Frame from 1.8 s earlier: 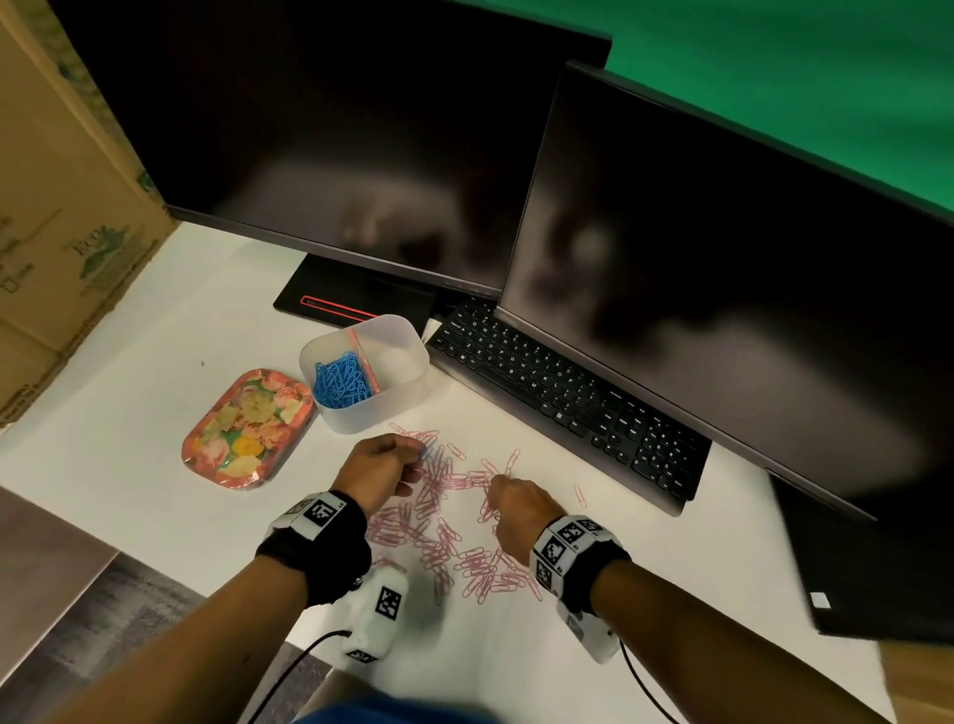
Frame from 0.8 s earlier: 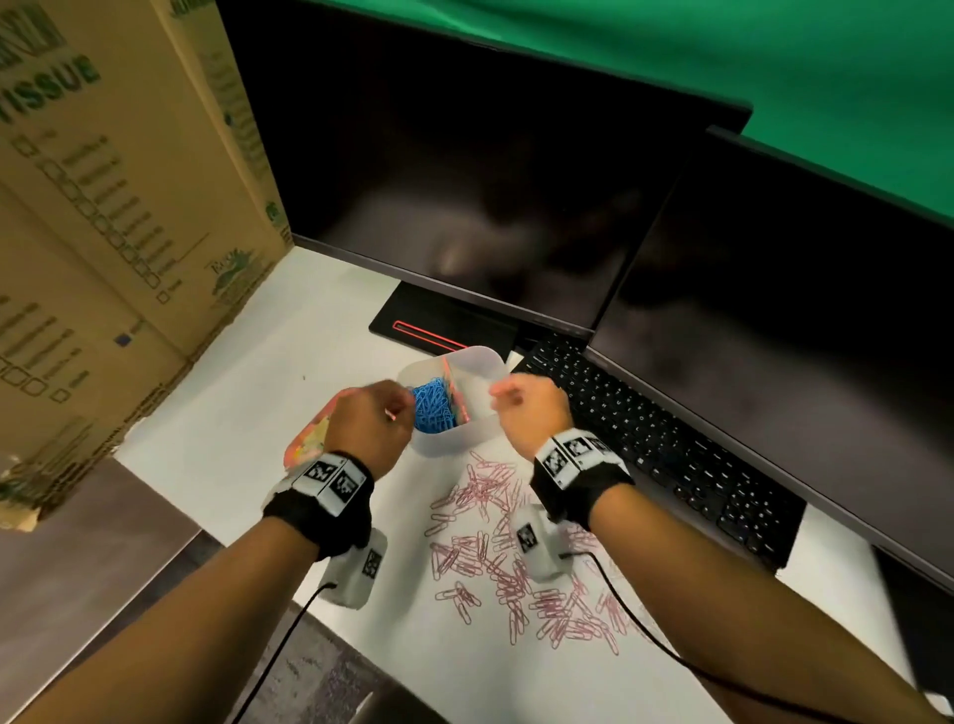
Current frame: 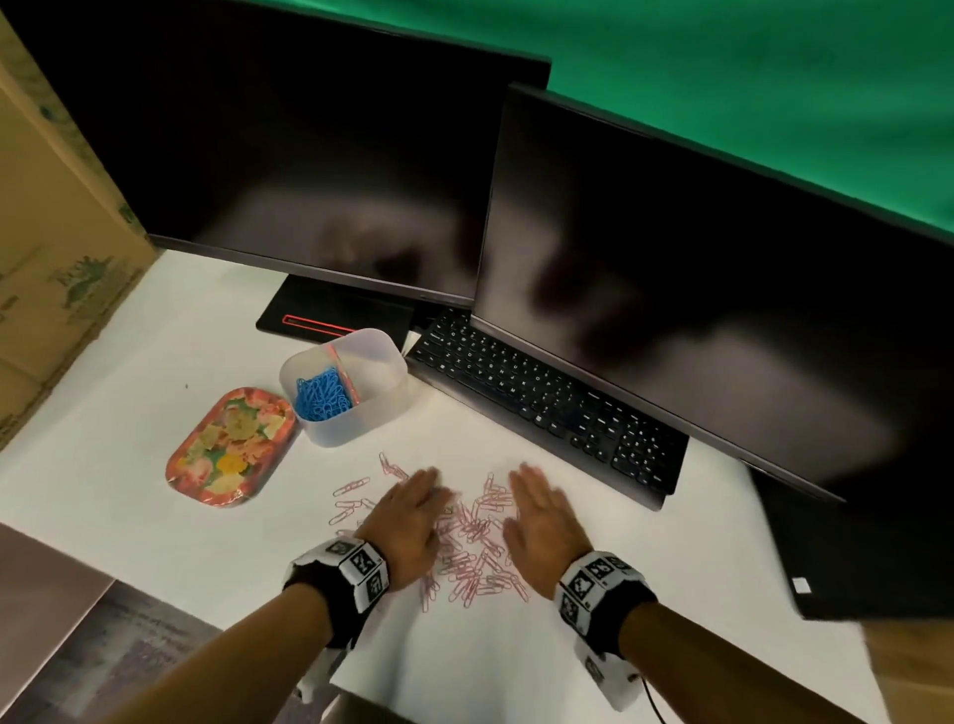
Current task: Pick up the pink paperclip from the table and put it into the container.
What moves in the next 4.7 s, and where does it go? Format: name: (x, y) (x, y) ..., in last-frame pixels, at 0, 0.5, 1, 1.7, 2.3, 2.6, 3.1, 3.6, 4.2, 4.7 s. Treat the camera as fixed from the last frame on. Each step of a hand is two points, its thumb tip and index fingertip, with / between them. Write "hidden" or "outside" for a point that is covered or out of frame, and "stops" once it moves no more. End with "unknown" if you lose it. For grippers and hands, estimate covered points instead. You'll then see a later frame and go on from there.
bunch of pink paperclips: hidden hidden hidden (442, 535) (448, 481) (431, 456) (366, 372) (375, 382) (385, 393) (385, 393)
bunch of pink paperclips: hidden hidden hidden hidden hidden hidden (405, 483) (405, 483) (405, 483) (398, 533)
left hand: (436, 532)/(450, 485) (410, 508)/(406, 455) (353, 591)/(336, 485) (422, 546)/(435, 506) (444, 496)/(446, 457) (412, 421)/(455, 447) (358, 359)/(380, 354) (412, 361)/(405, 364) (414, 529)/(409, 462) (386, 552)/(409, 490)
right hand: (508, 518)/(513, 469) (460, 540)/(463, 487) (567, 592)/(570, 517) (445, 562)/(454, 487) (472, 498)/(466, 488) (428, 463)/(418, 454) (435, 407)/(430, 387) (479, 476)/(474, 442) (458, 484)/(452, 434) (438, 540)/(415, 502)

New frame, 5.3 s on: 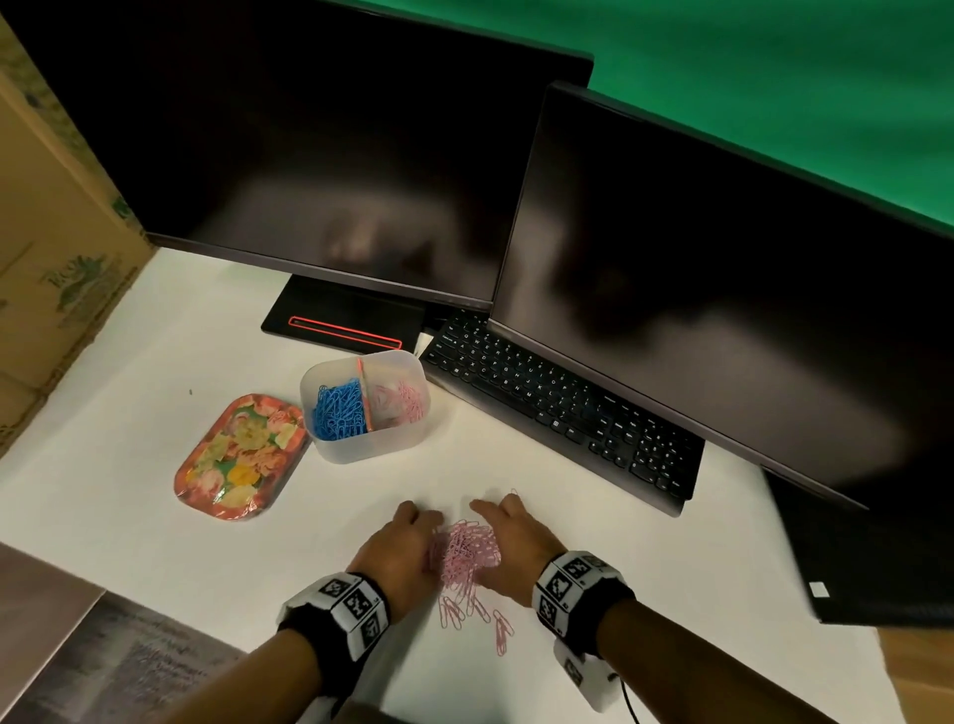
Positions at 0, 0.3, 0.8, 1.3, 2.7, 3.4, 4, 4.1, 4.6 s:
bunch of pink paperclips: (465, 551) (460, 536) (461, 517) (446, 510) (417, 508) (404, 399) (416, 405) (414, 405) (402, 400)
left hand: (445, 567)/(446, 517) (453, 539)/(463, 528) (451, 533)/(465, 530) (434, 480)/(460, 493) (411, 475)/(430, 482) (387, 380)/(406, 373) (414, 382)/(416, 374) (414, 386)/(425, 378) (394, 582)/(419, 506)
right hand: (474, 572)/(472, 499) (461, 548)/(450, 514) (473, 523)/(460, 517) (455, 505)/(446, 492) (479, 523)/(461, 515) (499, 412)/(497, 396) (480, 526)/(478, 466) (459, 536)/(446, 475) (506, 537)/(500, 479)

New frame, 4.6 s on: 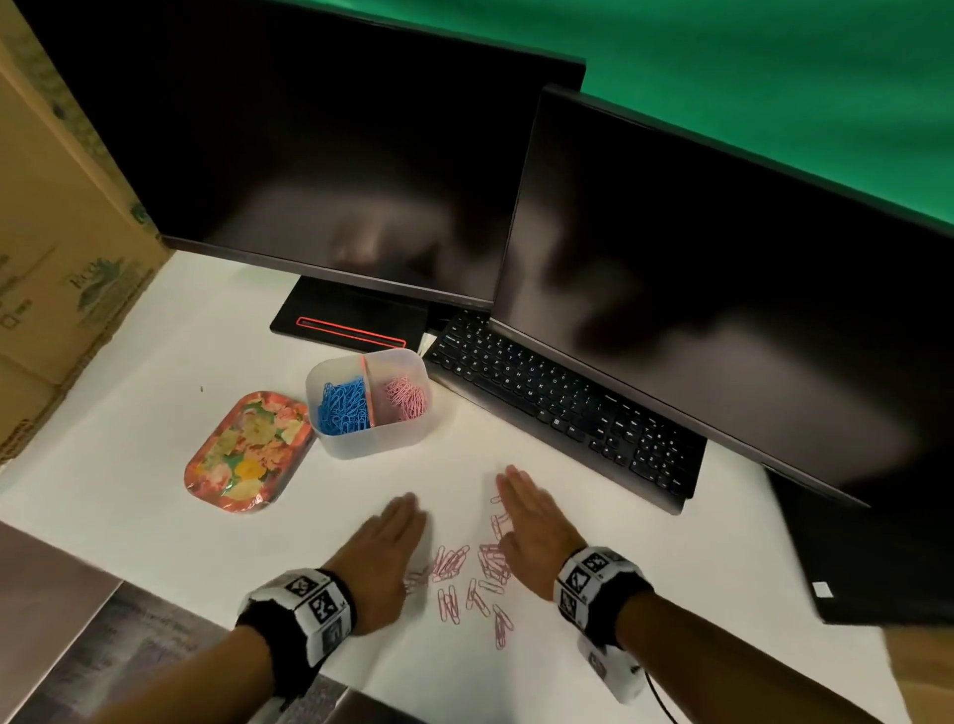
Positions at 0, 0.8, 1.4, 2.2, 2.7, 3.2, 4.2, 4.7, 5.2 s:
bunch of pink paperclips: (474, 570) (486, 591) (480, 589) (478, 575) (485, 547) (448, 505) (389, 549) (392, 556) (404, 548)
left hand: (395, 575)/(421, 501) (442, 594)/(461, 561) (417, 587)/(429, 542) (429, 573)/(450, 538) (457, 573)/(474, 552) (433, 476)/(465, 489) (390, 524)/(410, 526) (393, 533)/(412, 536) (405, 524)/(428, 530)
right hand: (505, 532)/(500, 475) (553, 603)/(529, 561) (488, 635)/(505, 548) (484, 609)/(492, 534) (484, 554)/(475, 551) (442, 524)/(430, 500) (483, 595)/(465, 555) (524, 655)/(481, 593) (503, 575)/(475, 567)

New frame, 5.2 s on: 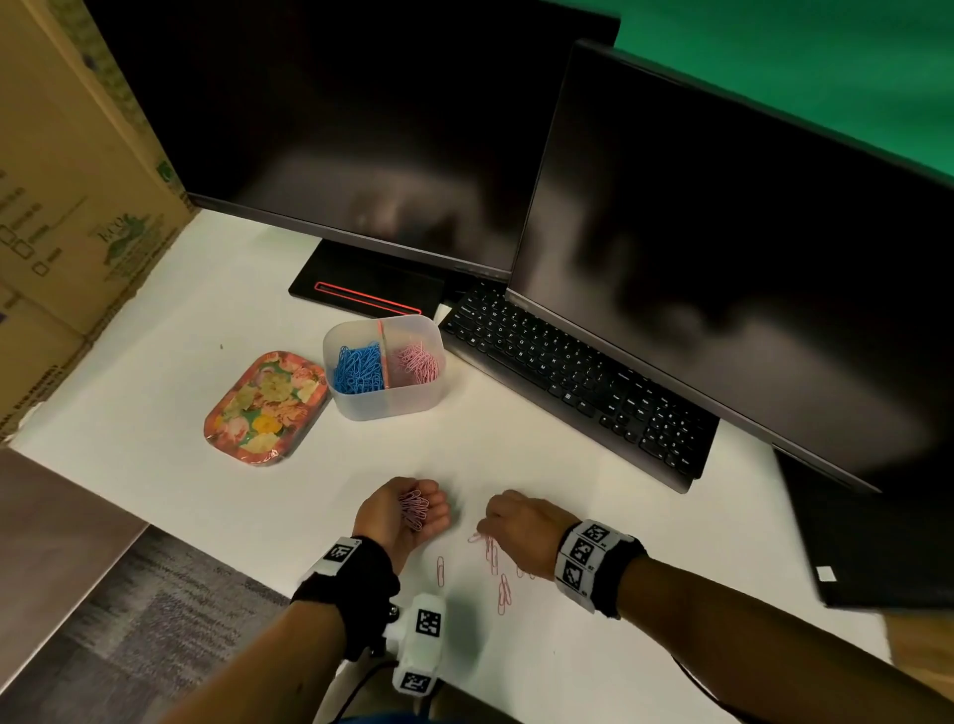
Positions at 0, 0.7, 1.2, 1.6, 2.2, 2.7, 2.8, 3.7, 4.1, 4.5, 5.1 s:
bunch of pink paperclips: (413, 508) (435, 415) (430, 368) hidden hidden hidden hidden hidden hidden hidden hidden
bunch of pink paperclips: hidden hidden hidden (489, 556) (491, 557) (480, 546) (481, 543) (449, 453) hidden hidden hidden
bunch of pink paperclips: hidden hidden hidden hidden hidden hidden hidden hidden (496, 539) (498, 601) (494, 571)
left hand: (415, 485)/(437, 492) (428, 390)/(451, 391) (431, 351)/(431, 331) (386, 530)/(376, 469) (444, 560)/(454, 543) (458, 550)/(467, 548) (472, 541)/(477, 542) (436, 419)/(462, 422) (402, 308)/(410, 323) (409, 484)/(409, 479) (445, 573)/(425, 557)
right hand: (508, 540)/(481, 531) (491, 415)/(472, 399) (507, 516)/(495, 462) (516, 570)/(491, 511) (510, 567)/(508, 541) (470, 552)/(481, 528) (478, 542)/(481, 532) (469, 445)/(457, 424) (514, 524)/(474, 478) (517, 585)/(484, 544) (493, 595)/(503, 546)

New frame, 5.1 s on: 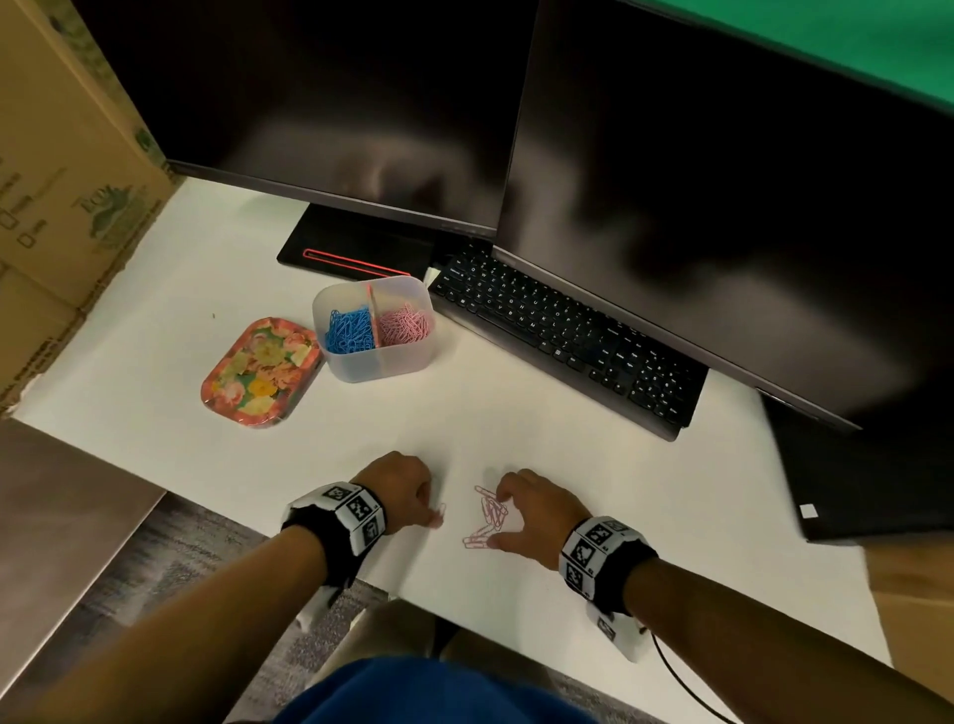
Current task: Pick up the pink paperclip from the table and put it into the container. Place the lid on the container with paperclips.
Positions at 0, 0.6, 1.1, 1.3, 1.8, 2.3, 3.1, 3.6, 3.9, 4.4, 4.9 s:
floral container lid: (262, 370) (262, 370) (262, 370) (262, 370) (262, 370) (262, 370) (262, 370) (262, 370) (262, 370) (262, 370) (282, 356)
bunch of pink paperclips: (489, 518) (490, 511) (482, 473) (487, 445) hidden hidden hidden hidden hidden hidden hidden
left hand: (441, 522)/(422, 508) (476, 509)/(481, 510) (473, 474)/(465, 462) (470, 477)/(462, 463) (469, 473)/(481, 462) (455, 470)/(460, 465) (435, 434)/(434, 439) (485, 495)/(480, 490) (463, 432)/(455, 439) (383, 301)/(387, 290) (309, 409)/(258, 338)
right hand: (488, 539)/(497, 496) (484, 514)/(483, 504) (485, 476)/(483, 481) (480, 449)/(478, 453) (419, 302)/(413, 303) (474, 467)/(480, 449) (491, 463)/(475, 442) (542, 423)/(531, 420) (498, 387)/(486, 380) (420, 294)/(404, 282) (454, 340)/(440, 337)

